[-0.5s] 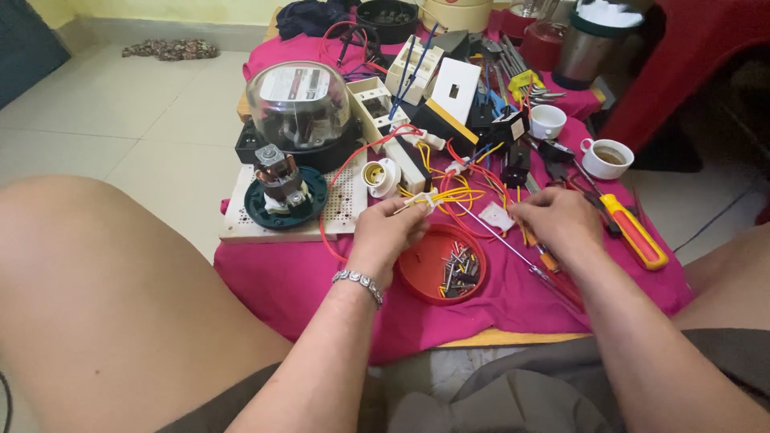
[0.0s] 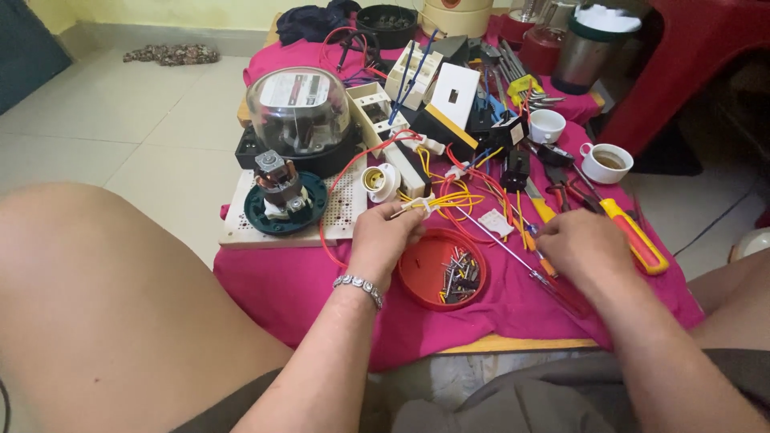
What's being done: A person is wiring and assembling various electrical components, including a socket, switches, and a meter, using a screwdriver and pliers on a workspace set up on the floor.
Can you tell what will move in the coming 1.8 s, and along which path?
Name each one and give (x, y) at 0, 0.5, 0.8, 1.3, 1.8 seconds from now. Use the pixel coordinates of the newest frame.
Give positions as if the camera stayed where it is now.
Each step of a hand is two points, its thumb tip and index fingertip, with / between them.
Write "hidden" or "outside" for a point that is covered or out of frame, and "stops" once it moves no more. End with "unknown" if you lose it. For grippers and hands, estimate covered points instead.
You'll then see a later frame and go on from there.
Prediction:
small orange screwdriver: (540, 256) (530, 236) (570, 210) (467, 214) (453, 225)
right hand: (544, 245)/(543, 244) (533, 249)/(545, 243) (562, 243)/(574, 234) (481, 228)/(469, 212) (462, 241)/(450, 224)

